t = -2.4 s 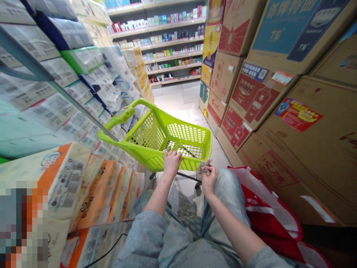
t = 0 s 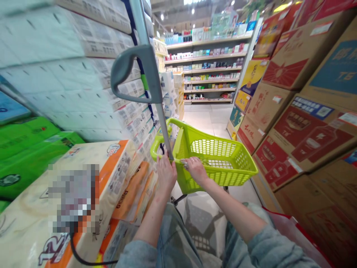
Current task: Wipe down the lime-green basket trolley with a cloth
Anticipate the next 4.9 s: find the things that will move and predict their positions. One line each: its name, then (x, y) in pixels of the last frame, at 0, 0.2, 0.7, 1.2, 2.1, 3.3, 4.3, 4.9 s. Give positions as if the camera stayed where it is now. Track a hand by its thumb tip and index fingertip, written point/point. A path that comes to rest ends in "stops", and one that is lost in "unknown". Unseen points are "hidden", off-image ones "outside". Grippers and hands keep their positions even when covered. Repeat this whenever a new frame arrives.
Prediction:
lime-green basket trolley: (202, 159) (203, 159) (207, 157) (212, 158) (214, 159) (210, 159) (209, 159) (209, 156)
greyish cloth: (185, 162) (189, 165) (191, 166) (221, 166) (204, 165) (194, 171) (216, 173) (202, 187)
left hand: (173, 162)/(167, 151) (174, 162)/(170, 152) (187, 164)/(180, 167) (191, 168)/(184, 170) (192, 167)/(184, 169) (188, 169)/(184, 171) (179, 162)/(178, 167) (183, 162)/(181, 167)
right hand: (184, 165)/(184, 162) (188, 167)/(187, 163) (191, 169)/(190, 164) (224, 167)/(220, 165) (207, 165)/(201, 164) (197, 171)/(193, 164) (221, 177)/(220, 170) (204, 185)/(202, 182)

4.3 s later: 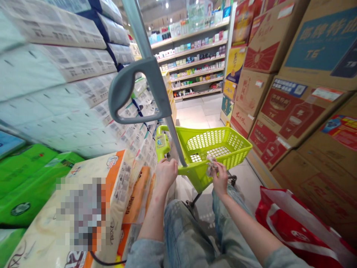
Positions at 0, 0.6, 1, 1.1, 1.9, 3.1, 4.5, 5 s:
lime-green basket trolley: (202, 153) (202, 151) (202, 147) (201, 147) (203, 147) (204, 150) (204, 147) (205, 146)
greyish cloth: (211, 165) (202, 180) (202, 168) (204, 166) (184, 125) (188, 156) (208, 174) (207, 169)
left hand: (175, 162)/(176, 166) (178, 161)/(178, 166) (183, 159)/(183, 163) (185, 159)/(185, 162) (180, 160)/(182, 151) (175, 156)/(179, 163) (178, 154)/(183, 156) (180, 154)/(184, 155)
right hand: (216, 168)/(214, 162) (204, 178)/(201, 175) (203, 166)/(204, 167) (204, 165)/(205, 165) (181, 121)/(179, 122) (187, 153)/(185, 149) (210, 170)/(212, 159) unknown

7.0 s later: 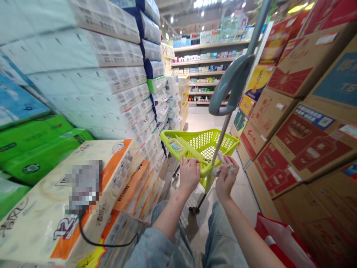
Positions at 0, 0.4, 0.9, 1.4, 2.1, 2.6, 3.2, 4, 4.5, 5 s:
greyish cloth: (223, 167) (202, 171) (200, 171) (200, 165) (221, 179) (228, 178) (236, 176) (243, 171) (227, 171) (210, 166)
left hand: (198, 164)/(200, 165) (194, 161)/(196, 161) (193, 160)/(194, 161) (191, 162)/(193, 158) (189, 156)/(191, 150) (200, 161)/(198, 152) (205, 167)/(204, 156) (203, 166)/(202, 157) (190, 160)/(187, 167) (181, 159)/(180, 166)
right hand: (224, 167)/(224, 156) (204, 174)/(201, 163) (201, 172)/(195, 163) (198, 163)/(198, 170) (198, 166)/(200, 169) (208, 162)/(211, 171) (212, 158)/(212, 166) (216, 162)/(217, 168) (208, 154)/(209, 152) (214, 162)/(209, 155)

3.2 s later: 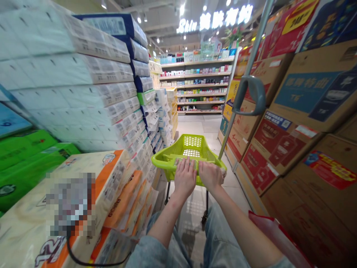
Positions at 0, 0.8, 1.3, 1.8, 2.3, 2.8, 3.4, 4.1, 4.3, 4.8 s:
greyish cloth: (223, 175) (227, 170) (215, 171) (200, 169) (186, 168) (209, 165) (211, 163) (193, 163) (201, 163) (195, 164)
left hand: (196, 170)/(194, 160) (193, 169)/(192, 161) (181, 165)/(179, 172) (173, 165)/(172, 172) (177, 167)/(177, 173) (180, 167)/(179, 173) (180, 168)/(179, 174) (184, 168)/(184, 173) stops
right hand: (201, 161)/(202, 168) (204, 164)/(206, 170) (197, 158)/(198, 156) (203, 164)/(198, 158) (187, 163)/(184, 162) (212, 158)/(209, 155) (216, 168)/(212, 160) (195, 168)/(191, 161) (205, 160)/(201, 157) (192, 156)/(194, 163)

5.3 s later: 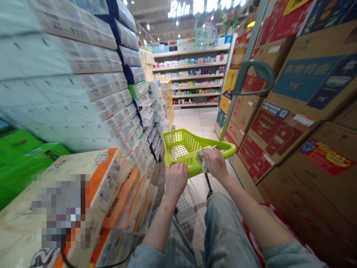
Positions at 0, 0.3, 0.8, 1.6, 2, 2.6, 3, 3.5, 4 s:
greyish cloth: (201, 159) (199, 160) (189, 175) (181, 178) (189, 177) (199, 176) (203, 170) (204, 169) (210, 172)
left hand: (185, 165)/(185, 169) (172, 163)/(178, 164) (169, 165)/(175, 159) (169, 168)/(172, 155) (168, 167)/(171, 155) (185, 167)/(189, 163) (192, 167)/(193, 166) (195, 166)/(197, 165) (197, 165)/(200, 166)
right hand: (204, 154)/(201, 152) (203, 158)/(199, 153) (184, 164)/(187, 168) (180, 169)/(182, 170) (178, 164)/(181, 170) (195, 162)/(198, 172) (203, 160)/(202, 165) (204, 159)/(206, 166) (209, 162)/(210, 167)

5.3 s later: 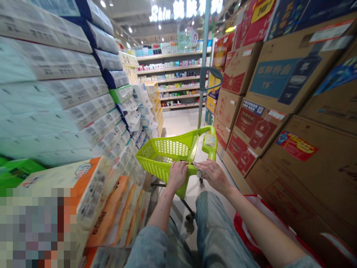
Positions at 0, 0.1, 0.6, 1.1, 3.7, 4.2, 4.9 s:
greyish cloth: (200, 170) (202, 167) (201, 166) (204, 168) hidden (208, 154) (218, 159)
left hand: (187, 166)/(189, 165) (188, 166)/(190, 166) (189, 167)/(193, 162) (188, 167)/(191, 166) (194, 168)/(195, 169) (192, 165)/(192, 162) (190, 165)/(189, 165)
right hand: (202, 172)/(196, 167) (203, 166)/(200, 164) (201, 165)/(200, 162) (206, 167)/(206, 161) unknown

